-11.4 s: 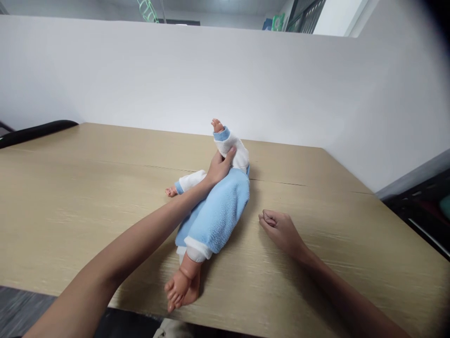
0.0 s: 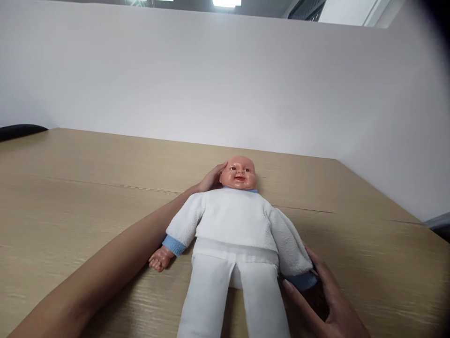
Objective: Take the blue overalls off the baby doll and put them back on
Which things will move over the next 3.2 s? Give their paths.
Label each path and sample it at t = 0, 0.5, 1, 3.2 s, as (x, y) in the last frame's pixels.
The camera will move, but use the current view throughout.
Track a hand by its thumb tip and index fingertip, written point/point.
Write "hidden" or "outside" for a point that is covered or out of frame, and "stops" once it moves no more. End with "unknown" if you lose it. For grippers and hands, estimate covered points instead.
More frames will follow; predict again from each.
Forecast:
right hand: (289, 280)/(294, 245) (288, 281)/(294, 246) (286, 279)/(292, 245) outside

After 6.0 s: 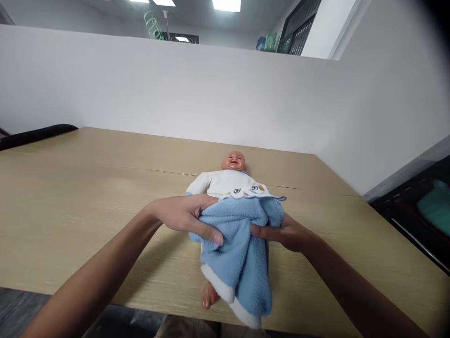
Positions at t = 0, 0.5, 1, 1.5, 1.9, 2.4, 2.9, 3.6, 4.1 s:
blue fleece overalls: (238, 246) (237, 240) (243, 254) (238, 255) (236, 227) (228, 265) (229, 274) (227, 255) (228, 239)
left hand: (222, 242)/(223, 236) (204, 260)/(218, 248) (225, 261)/(231, 252) (224, 245)/(225, 232) (218, 225)/(220, 214) (210, 272)/(211, 255) (214, 267)/(208, 273) (206, 249)/(205, 236) (205, 234)/(205, 218)
right hand: (249, 231)/(234, 216) (251, 241)/(232, 231) unknown

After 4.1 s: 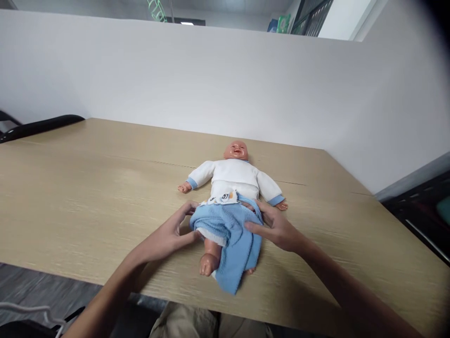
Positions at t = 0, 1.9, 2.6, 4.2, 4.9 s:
blue fleece overalls: (229, 233) (247, 242) (247, 230) (254, 256) (251, 227)
left hand: (206, 227)/(207, 211) (247, 234)/(255, 238) (240, 241)/(248, 240) (246, 259)/(259, 228) (251, 234)/(257, 213)

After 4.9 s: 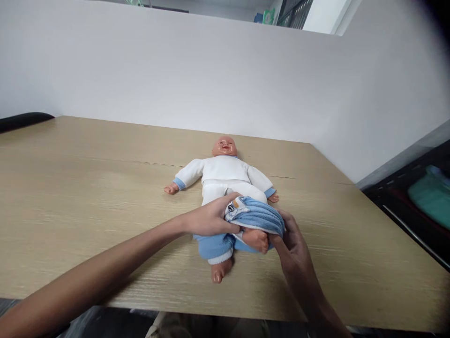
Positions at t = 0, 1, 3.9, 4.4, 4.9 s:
baby doll in white clothes: (226, 179) (226, 179) (220, 189) (220, 189) (224, 191)
blue fleece overalls: (243, 225) (225, 215) (219, 213) (217, 213) (226, 217)
left hand: (243, 233)/(248, 210) (208, 198)/(204, 196) (199, 180)/(197, 185) (202, 180)/(201, 182) (199, 177)/(197, 184)
right hand: (269, 226)/(269, 214) (248, 199)/(243, 198) (244, 187)/(236, 186) (245, 189)/(235, 191) (249, 184)/(246, 186)

